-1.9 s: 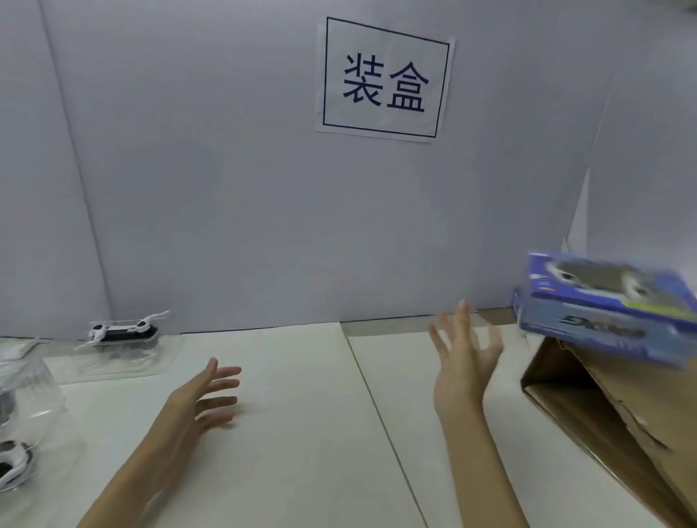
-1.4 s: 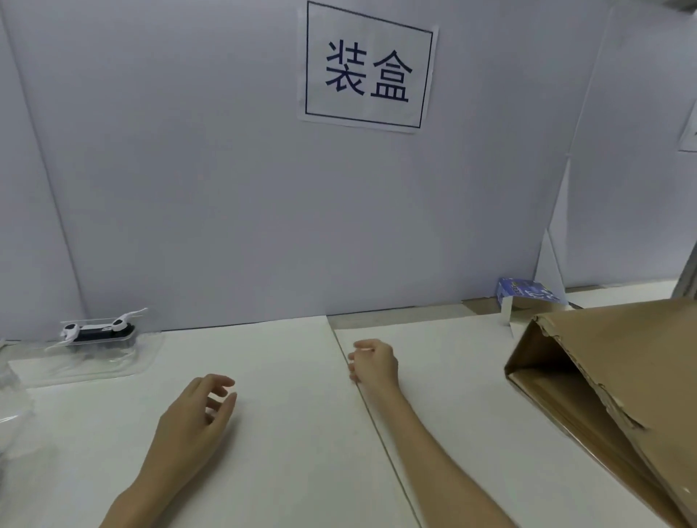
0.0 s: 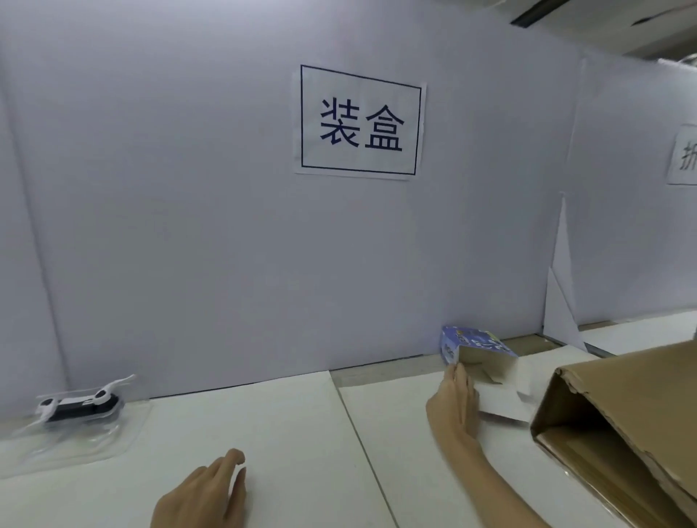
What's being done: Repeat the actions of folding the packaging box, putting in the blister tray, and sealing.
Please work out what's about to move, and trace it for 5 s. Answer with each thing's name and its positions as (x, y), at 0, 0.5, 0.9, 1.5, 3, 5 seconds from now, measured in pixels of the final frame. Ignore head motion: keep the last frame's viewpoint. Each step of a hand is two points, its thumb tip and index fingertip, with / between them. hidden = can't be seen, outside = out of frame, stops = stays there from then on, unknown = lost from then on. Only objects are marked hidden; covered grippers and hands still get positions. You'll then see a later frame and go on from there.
blue DOG toy box: (479, 357) (348, 380) (314, 438) outside outside hidden
left hand: (236, 446)/(237, 459) (230, 478)/(233, 467) (216, 443)/(216, 435) (257, 427)/(222, 382) (263, 433)/(223, 393) unknown
right hand: (445, 391)/(455, 360) (388, 407)/(392, 378) (391, 392)/(384, 385) (338, 394)/(347, 377) (334, 396)/(340, 351) (91, 493)/(85, 483)

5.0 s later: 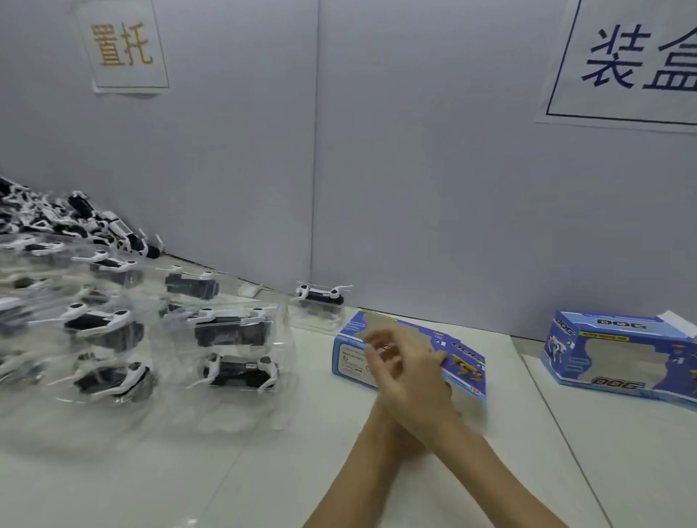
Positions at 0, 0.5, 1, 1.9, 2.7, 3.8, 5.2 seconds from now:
blue DOG toy box: hidden hidden (389, 350) (396, 343) (397, 342) (428, 360) (488, 381)
clear blister tray with robot dog: (231, 329) (228, 331) (447, 295) (482, 383) (497, 373) (482, 394) (491, 337)
right hand: (368, 349)/(366, 341) (230, 326)/(251, 308) (456, 301)/(440, 302) (482, 382)/(476, 339) (499, 380)/(501, 336) (505, 373)/(503, 352) (559, 329)/(547, 329)

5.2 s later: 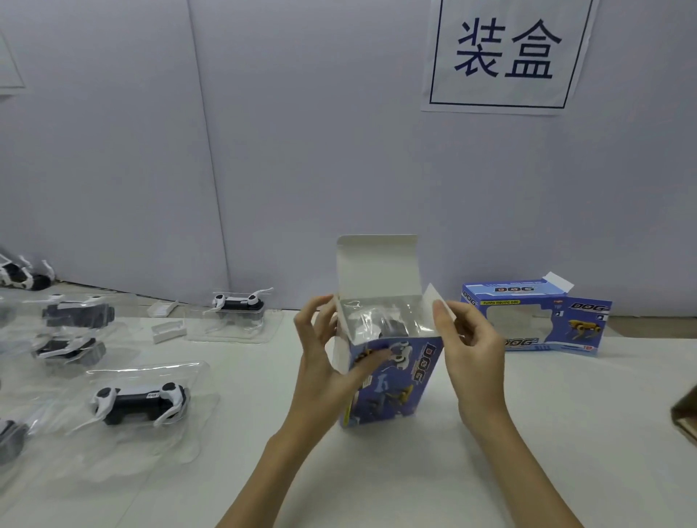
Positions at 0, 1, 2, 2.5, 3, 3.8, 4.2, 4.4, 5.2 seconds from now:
blue DOG toy box: (387, 365) (389, 383) (393, 379) (391, 369) (334, 351) (336, 357) (337, 356) (335, 356) (339, 361)
left hand: (388, 350)/(331, 297) (385, 342)/(369, 323) (372, 330)/(363, 318) (366, 333)/(346, 303) (393, 387)/(375, 314) (393, 387)/(380, 331) (393, 386)/(380, 327) (396, 381)/(380, 327) (398, 351)/(353, 296)
right hand: (444, 304)/(437, 305) (430, 320)/(417, 317) (429, 321)/(419, 311) (419, 320)/(423, 310) (395, 326)/(394, 312) (402, 330)/(387, 298) (390, 335)/(378, 299) (387, 329)/(374, 296) (410, 312)/(401, 312)

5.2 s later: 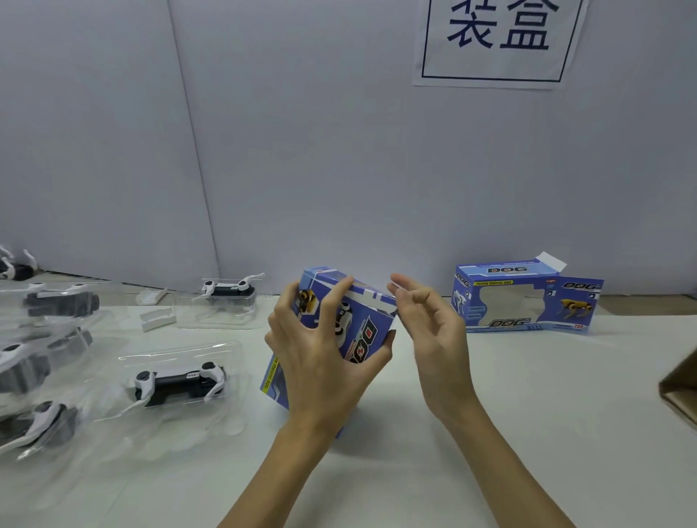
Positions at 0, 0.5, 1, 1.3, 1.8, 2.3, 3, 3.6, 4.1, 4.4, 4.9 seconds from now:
blue DOG toy box: (330, 343) (358, 355) (362, 355) (359, 354) (361, 353) (377, 334) (358, 321) (361, 319) (391, 319) (437, 282) outside
clear blister tray with robot dog: hidden hidden hidden hidden hidden hidden (360, 339) (363, 316) (394, 314) (443, 277) hidden
left hand: (390, 332)/(343, 277) (411, 349)/(353, 297) (406, 347)/(354, 296) (399, 348)/(358, 301) (398, 348)/(362, 309) (403, 368)/(349, 288) (299, 291)/(322, 299) (322, 308)/(330, 311) (330, 308)/(333, 322) (316, 317)/(342, 323) (364, 338)/(360, 365)
right hand: (402, 291)/(392, 292) (400, 297)/(407, 310) (396, 296)/(403, 287) (387, 309)/(387, 296) (392, 315)/(381, 300) (402, 297)/(413, 288) (388, 311)/(417, 288) (414, 306)/(417, 301) (452, 295)/(446, 319) (520, 265)/(490, 299) (563, 286)/(561, 286)

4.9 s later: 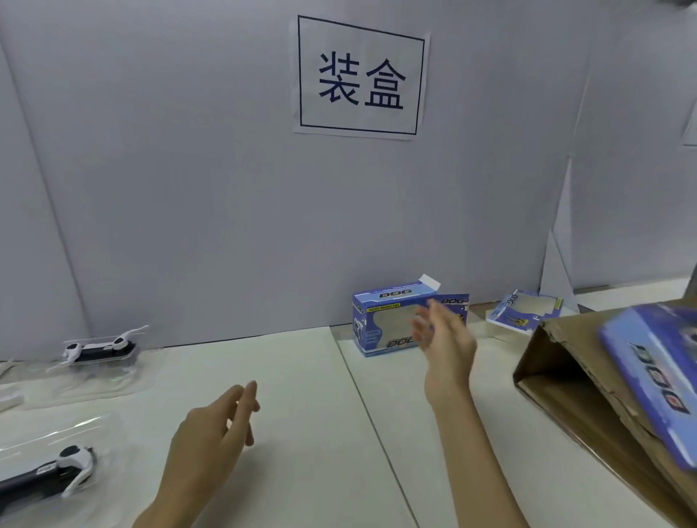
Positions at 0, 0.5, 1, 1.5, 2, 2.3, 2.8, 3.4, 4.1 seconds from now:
blue DOG toy box: (397, 318) (397, 318) (323, 316) (241, 382) (259, 415) (274, 426) (260, 451) (240, 442) (183, 402)
left hand: (252, 385)/(253, 414) (264, 413)/(261, 413) (254, 403)/(258, 403) (245, 379)/(241, 362) (265, 389)/(215, 327) (265, 403)/(220, 328) (237, 368)/(245, 350) (238, 366)/(246, 350) (272, 380)/(272, 358)
right hand: (430, 306)/(430, 305) (348, 332)/(378, 288) (344, 333)/(364, 306) (329, 346)/(309, 366) (291, 360)/(321, 309) (282, 370)/(309, 307) (308, 346)/(302, 350) (310, 351)/(305, 335) (326, 345)/(310, 326)

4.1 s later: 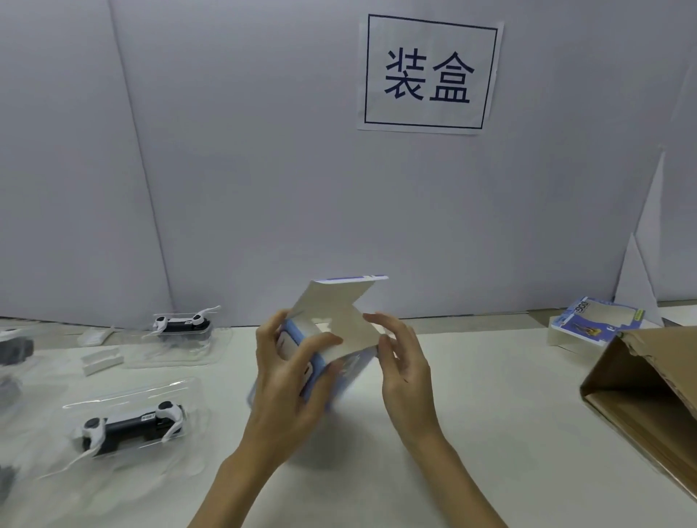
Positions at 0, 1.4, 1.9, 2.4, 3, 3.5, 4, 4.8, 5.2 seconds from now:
blue DOG toy box: (316, 359) hidden (263, 362) (239, 362) (251, 361) (257, 360) (273, 356) (273, 372) (287, 369)
clear blister tray with robot dog: (133, 429) (187, 345) (350, 340) (341, 366) (349, 366) (351, 374) (348, 391) stops
right hand: (386, 336)/(372, 316) (191, 344)/(208, 323) (358, 372)/(341, 349) (347, 382)/(333, 367) (350, 359)/(354, 326) (346, 366)/(359, 322) (351, 370)/(354, 338) (378, 375)/(363, 361) (369, 370)/(367, 347)

